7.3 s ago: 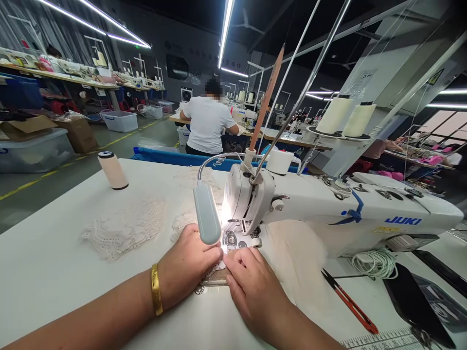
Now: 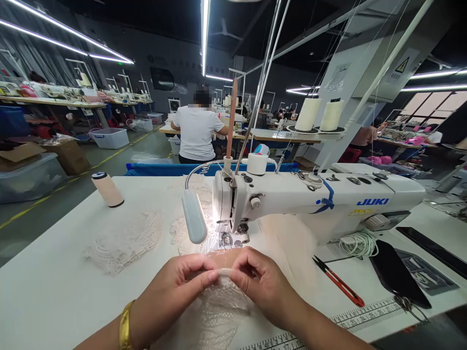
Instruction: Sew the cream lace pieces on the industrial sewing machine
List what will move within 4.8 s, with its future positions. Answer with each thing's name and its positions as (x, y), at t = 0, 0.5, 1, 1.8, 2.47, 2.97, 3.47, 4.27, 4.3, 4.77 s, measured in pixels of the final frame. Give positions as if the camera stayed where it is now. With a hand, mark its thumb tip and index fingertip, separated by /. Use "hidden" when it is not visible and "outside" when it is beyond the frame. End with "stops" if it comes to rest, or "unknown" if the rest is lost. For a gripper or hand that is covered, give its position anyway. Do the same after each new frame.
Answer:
cream lace piece: (219, 311) (191, 296) (194, 280) (207, 285) (209, 276) (210, 272) (217, 263) (217, 256) stops
left hand: (231, 273)/(226, 293) (229, 262)/(218, 259) unknown
right hand: (238, 276)/(249, 283) (239, 282)/(247, 291) (249, 275)/(236, 284) (250, 277)/(229, 280) (246, 272)/(234, 277) (246, 273)/(235, 279) (243, 274)/(232, 274) (244, 274)/(233, 281) (244, 274)/(233, 280) (244, 271)/(231, 269)

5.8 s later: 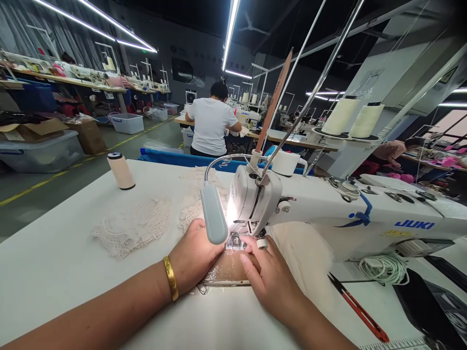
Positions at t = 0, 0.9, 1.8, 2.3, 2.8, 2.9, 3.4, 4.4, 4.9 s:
cream lace piece: (193, 220) (189, 234) (189, 234) (189, 234) hidden hidden hidden hidden hidden
cream lace piece: hidden (123, 235) (176, 279) (217, 313) (219, 308) (220, 308) (222, 307) (212, 318) (199, 281)
left hand: (229, 245)/(235, 253) (129, 218)/(137, 216) unknown
right hand: (259, 256)/(249, 248) (254, 269)/(245, 262) (246, 299)/(231, 288) (240, 283)/(245, 273) (245, 285)/(245, 264) (244, 287)/(243, 264) (246, 274)/(245, 260) (243, 312)/(244, 291) (255, 272)/(245, 278)

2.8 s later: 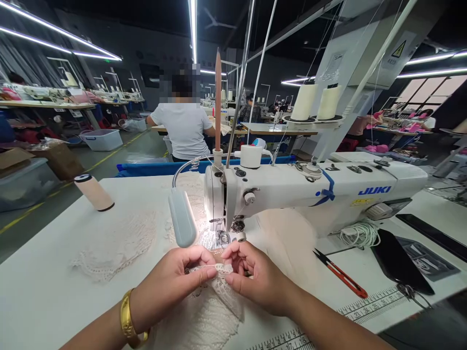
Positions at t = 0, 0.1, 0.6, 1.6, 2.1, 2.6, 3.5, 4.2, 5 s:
cream lace piece: (209, 311) (210, 311) (213, 310) (198, 323) (191, 290) (189, 281) (209, 284) (210, 276) (212, 275)
left hand: (230, 268)/(221, 283) (231, 268)/(223, 283) (232, 268)/(223, 283) (221, 280)/(206, 299) (230, 261)/(217, 254) (219, 222)/(208, 227) (222, 259)/(221, 271) (224, 255)/(227, 247) (220, 259)/(229, 250)
right hand: (233, 283)/(233, 263) (232, 285)/(231, 263) (233, 273)/(233, 259) (230, 309)/(230, 290) (244, 269)/(235, 276) (251, 283)/(228, 284) (249, 279)/(231, 286) (244, 272)/(232, 280) (246, 273)/(227, 275)

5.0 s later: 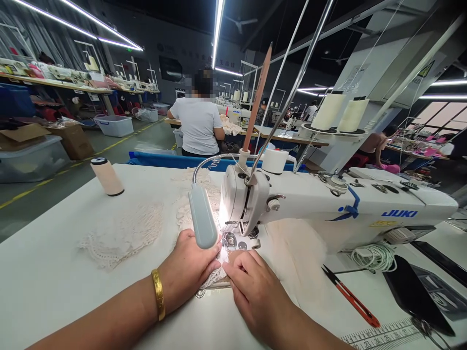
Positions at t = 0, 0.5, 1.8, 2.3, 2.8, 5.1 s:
cream lace piece: (215, 274) (219, 264) (221, 255) (220, 252) (186, 220) (187, 242)
left hand: (224, 258)/(234, 251) (223, 258)/(225, 275) (226, 257)/(227, 271) (229, 260)/(232, 272) (228, 250)/(231, 257) unknown
right hand: (251, 278)/(232, 277) (247, 275)/(236, 280) (251, 271)/(237, 272) (251, 269)/(233, 266) (251, 263)/(239, 253) (250, 267)/(240, 272)

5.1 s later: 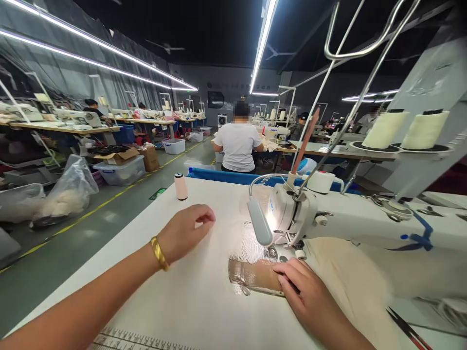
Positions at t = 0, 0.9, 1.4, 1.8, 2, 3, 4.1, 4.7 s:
cream lace piece: hidden (251, 305) (265, 315) (262, 304) (264, 303) (270, 302) (265, 299) (244, 282)
right hand: (295, 275)/(284, 277) (285, 297)/(276, 301) (295, 288)/(281, 282) (282, 308)/(278, 275) (285, 295)/(280, 277) (289, 276)/(296, 287) (292, 280)/(299, 289) (288, 291)/(299, 302)

